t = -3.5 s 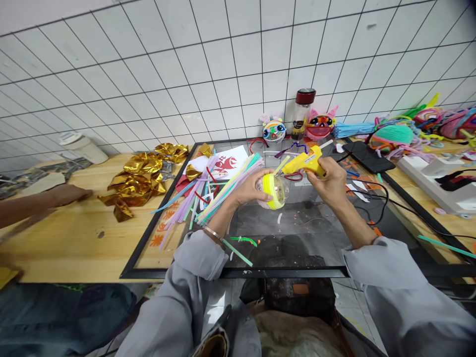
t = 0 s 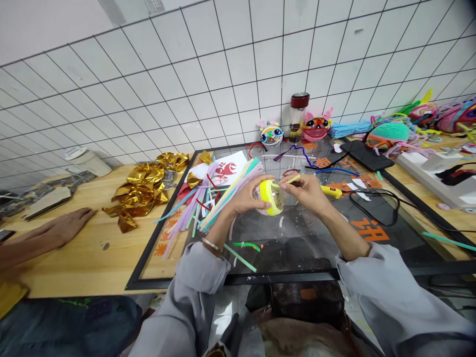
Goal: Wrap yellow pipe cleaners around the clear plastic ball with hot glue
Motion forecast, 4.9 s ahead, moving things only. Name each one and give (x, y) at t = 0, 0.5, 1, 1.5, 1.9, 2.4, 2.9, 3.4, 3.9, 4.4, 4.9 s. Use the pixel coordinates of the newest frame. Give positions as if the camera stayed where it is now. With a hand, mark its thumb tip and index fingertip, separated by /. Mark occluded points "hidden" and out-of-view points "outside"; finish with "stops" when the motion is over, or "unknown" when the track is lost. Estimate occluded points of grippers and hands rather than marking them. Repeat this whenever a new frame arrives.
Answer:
right hand: (277, 186)/(279, 187) (277, 186)/(279, 187) (277, 187)/(276, 189) (275, 189)/(273, 191) (274, 190)/(273, 192) (276, 191)/(274, 192) (278, 190)/(275, 193) (279, 191)/(276, 195) (278, 193)/(275, 197) stops

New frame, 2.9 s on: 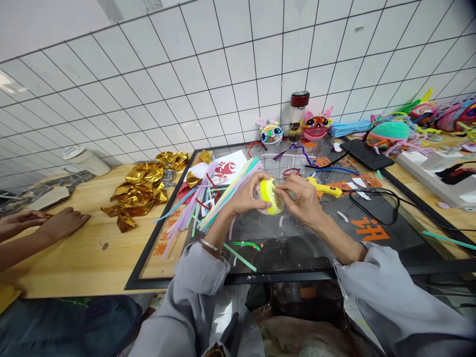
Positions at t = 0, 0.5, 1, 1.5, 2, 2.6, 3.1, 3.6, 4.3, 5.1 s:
left hand: (272, 207)/(269, 182) (272, 208)/(269, 182) (272, 208)/(269, 182) (272, 208)/(269, 181) (272, 208)/(269, 181) (270, 189)/(269, 182) (272, 189)/(269, 182) (271, 194)/(267, 182) (273, 199)/(265, 176) (273, 200)/(266, 177)
right hand: (278, 189)/(275, 192) (279, 191)/(276, 194) (277, 192)/(275, 196) (278, 193)/(275, 198) (275, 194)/(273, 197) (274, 194)/(272, 196) (273, 195)/(272, 199) (273, 199)/(271, 195) (277, 193)/(263, 189) (278, 187)/(261, 188)

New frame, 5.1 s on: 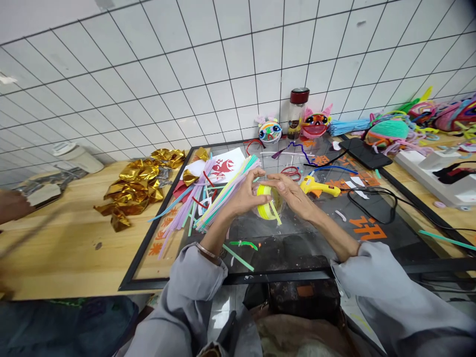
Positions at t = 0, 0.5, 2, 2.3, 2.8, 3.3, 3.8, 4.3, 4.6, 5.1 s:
clear plastic ball with yellow pipe cleaner band: (268, 201) (270, 196) (275, 185) (274, 187) (269, 182) (266, 181) (268, 182) (276, 190) (278, 192) (275, 189)
left hand: (271, 199)/(265, 176) (271, 200)/(266, 174) (265, 193)/(259, 162) (256, 186)/(272, 179) (254, 177)/(269, 172) (254, 176)/(266, 171) (261, 181)/(268, 172) (275, 197)/(271, 170) (282, 203)/(271, 170) (281, 202)/(266, 167)
right hand: (277, 186)/(260, 187) (299, 172)/(278, 161) (310, 166)/(277, 165) (313, 167)/(274, 169) (270, 196)/(278, 161) (275, 190)/(275, 168) (269, 199)/(269, 172) (287, 203)/(266, 186) (290, 196)/(269, 182) (284, 200)/(265, 188)

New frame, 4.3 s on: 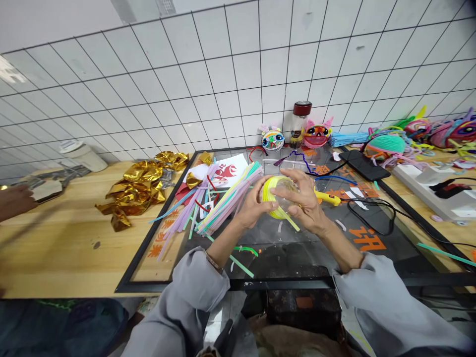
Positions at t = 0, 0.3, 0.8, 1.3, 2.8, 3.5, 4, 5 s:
clear plastic ball with yellow pipe cleaner band: (278, 196) (281, 198) (278, 195) (280, 197) (271, 188) (268, 186) (269, 187) (273, 190)
left hand: (278, 203)/(274, 177) (284, 209)/(274, 177) (282, 208)/(268, 174) (286, 216)/(273, 174) (254, 185)/(270, 178) (254, 184)/(271, 175) (254, 183)/(271, 175) (258, 188)/(272, 178)
right hand: (289, 209)/(269, 192) (292, 203)/(272, 188) (286, 206)/(268, 194) (297, 191)/(280, 179) (274, 203)/(281, 170) (276, 201)/(278, 176) (309, 178)/(311, 189) (305, 182)/(304, 194)

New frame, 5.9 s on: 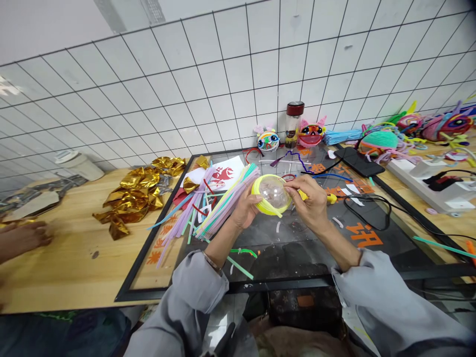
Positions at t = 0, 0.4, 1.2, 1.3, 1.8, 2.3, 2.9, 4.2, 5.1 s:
clear plastic ball with yellow pipe cleaner band: (271, 194) (272, 198) (275, 199) (275, 199) (273, 199) (273, 197) (278, 200) (278, 206) (257, 184)
left hand: (263, 199)/(268, 180) (267, 202)/(270, 181) (274, 208)/(271, 181) (275, 208)/(270, 180) (279, 215)/(268, 176) (280, 218)/(269, 175) (281, 215)/(266, 175) (272, 208)/(269, 180) (243, 183)/(257, 173)
right hand: (287, 187)/(283, 189) (287, 185)/(283, 187) (294, 183)/(280, 178) (290, 186)/(275, 183) (284, 195)/(271, 188) (282, 201)/(266, 193) (293, 182)/(275, 181) (289, 194)/(268, 186) (280, 205)/(267, 180)

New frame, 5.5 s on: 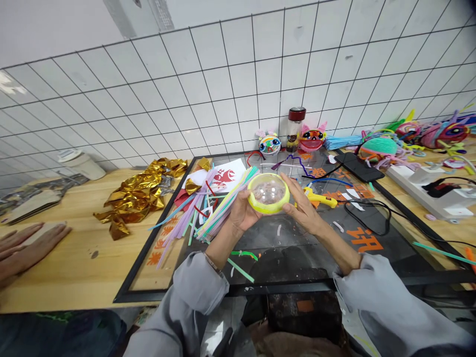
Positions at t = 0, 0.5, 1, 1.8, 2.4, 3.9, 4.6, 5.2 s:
clear plastic ball with yellow pipe cleaner band: (268, 193) (278, 208) (276, 206) (277, 205) (279, 201) (274, 198) (273, 198) (267, 195)
left hand: (254, 190)/(268, 181) (272, 205)/(273, 185) (271, 200)/(271, 186) (274, 197)/(270, 186) (280, 212)/(270, 179) (283, 217)/(271, 182) (283, 214)/(269, 181) (273, 202)/(258, 177)
right hand: (282, 205)/(277, 175) (274, 234)/(267, 192) (271, 235)/(266, 194) (270, 233)/(268, 194) (272, 215)/(276, 190) (276, 216)/(279, 180) (280, 206)/(280, 179) (289, 192)/(291, 174)

